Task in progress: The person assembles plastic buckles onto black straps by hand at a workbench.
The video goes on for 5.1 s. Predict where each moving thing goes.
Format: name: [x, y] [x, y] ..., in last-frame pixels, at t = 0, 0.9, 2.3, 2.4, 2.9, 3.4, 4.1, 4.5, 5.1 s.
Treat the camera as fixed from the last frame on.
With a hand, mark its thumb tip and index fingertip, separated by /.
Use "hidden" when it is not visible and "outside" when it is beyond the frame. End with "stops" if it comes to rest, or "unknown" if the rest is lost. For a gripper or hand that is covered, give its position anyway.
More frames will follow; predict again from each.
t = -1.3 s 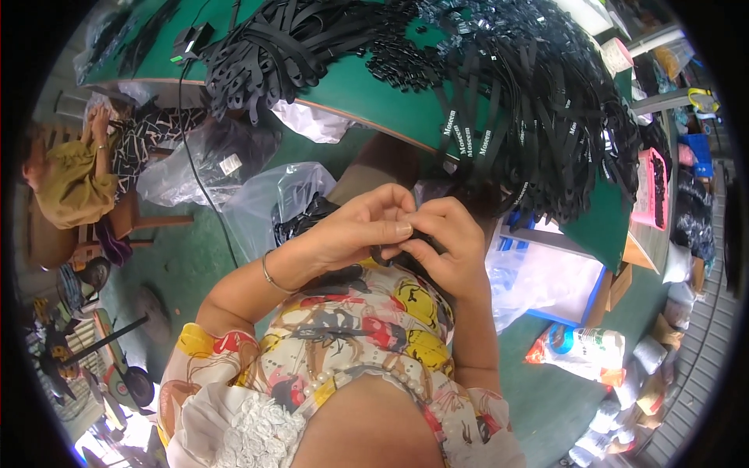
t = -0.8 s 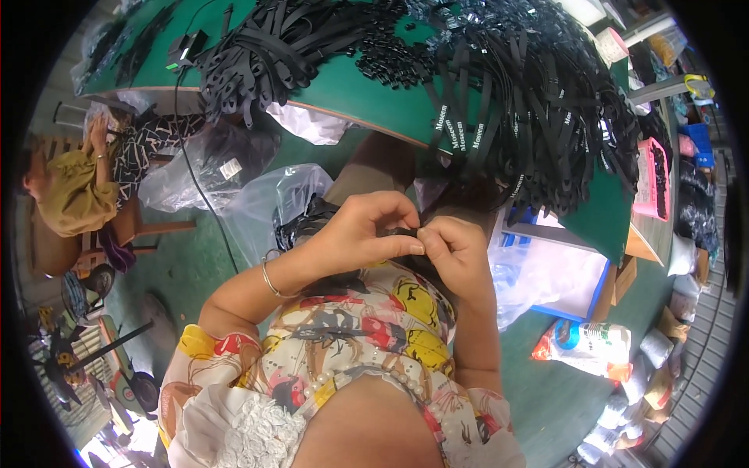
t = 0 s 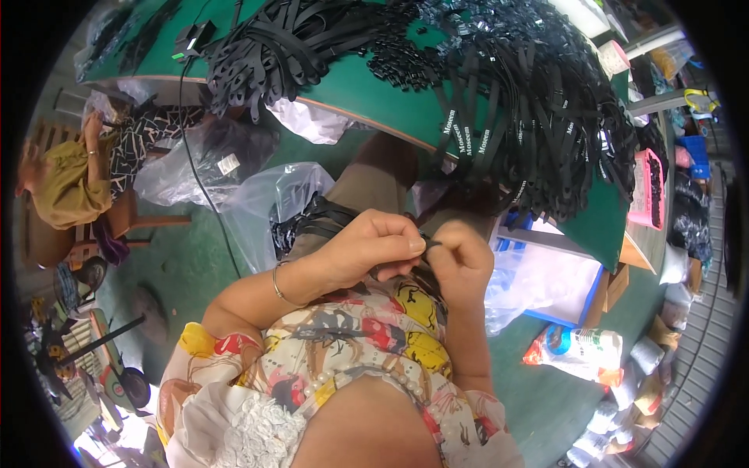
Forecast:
black strap with white lettering: hidden hidden [477, 122] [484, 116] [512, 145] [439, 174] [466, 201] [463, 212] [442, 204]
plain black strap: hidden hidden hidden hidden [287, 30] [349, 68] [506, 166] [508, 180] [471, 181]
translucent dark plastic buckle: hidden hidden hidden hidden hidden hidden hidden [471, 61] [440, 157]
left hand: [416, 239]/[411, 261] [408, 234]/[414, 250] [293, 80]/[289, 68] [275, 43]/[272, 32] [275, 33]/[279, 29] [350, 35]/[349, 33] [456, 55]/[440, 44] [459, 61]/[462, 64] [425, 134]/[441, 154]
right hand: [429, 246]/[434, 251] [428, 248]/[437, 219] [467, 92]/[476, 84] [475, 87]/[479, 82] [554, 97]/[549, 83] [487, 121]/[465, 117] [510, 171]/[492, 146] [504, 179]/[495, 163] [465, 185]/[449, 179]

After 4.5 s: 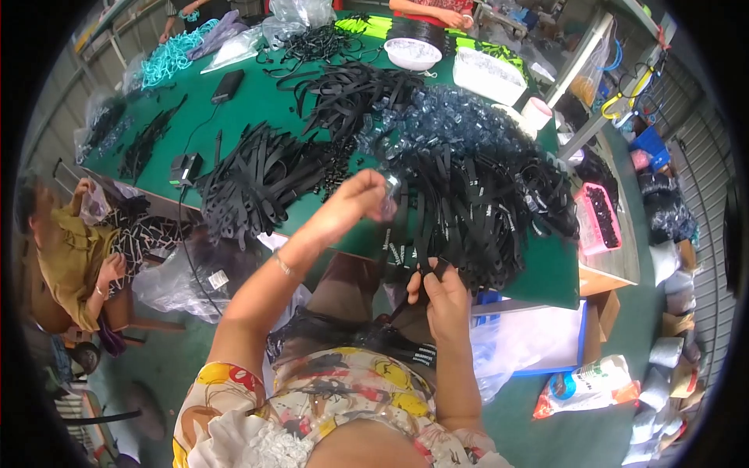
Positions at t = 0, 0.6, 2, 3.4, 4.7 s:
black strap with white lettering: [404, 305] [385, 303] [390, 304] [383, 307] [371, 313]
plain black strap: [434, 273] [405, 281] [402, 288] [404, 300] [389, 293]
translucent dark plastic buckle: [392, 185] [374, 270] [368, 282] [365, 307] hidden
left hand: [383, 188]/[387, 189] [360, 256]/[376, 268] [356, 267]/[368, 281] [358, 297]/[358, 304] [359, 314]/[362, 306]
right hand: [430, 273]/[422, 262] [400, 285]/[388, 284] [384, 294]/[378, 292] [368, 315]/[372, 301] [378, 309]/[378, 311]

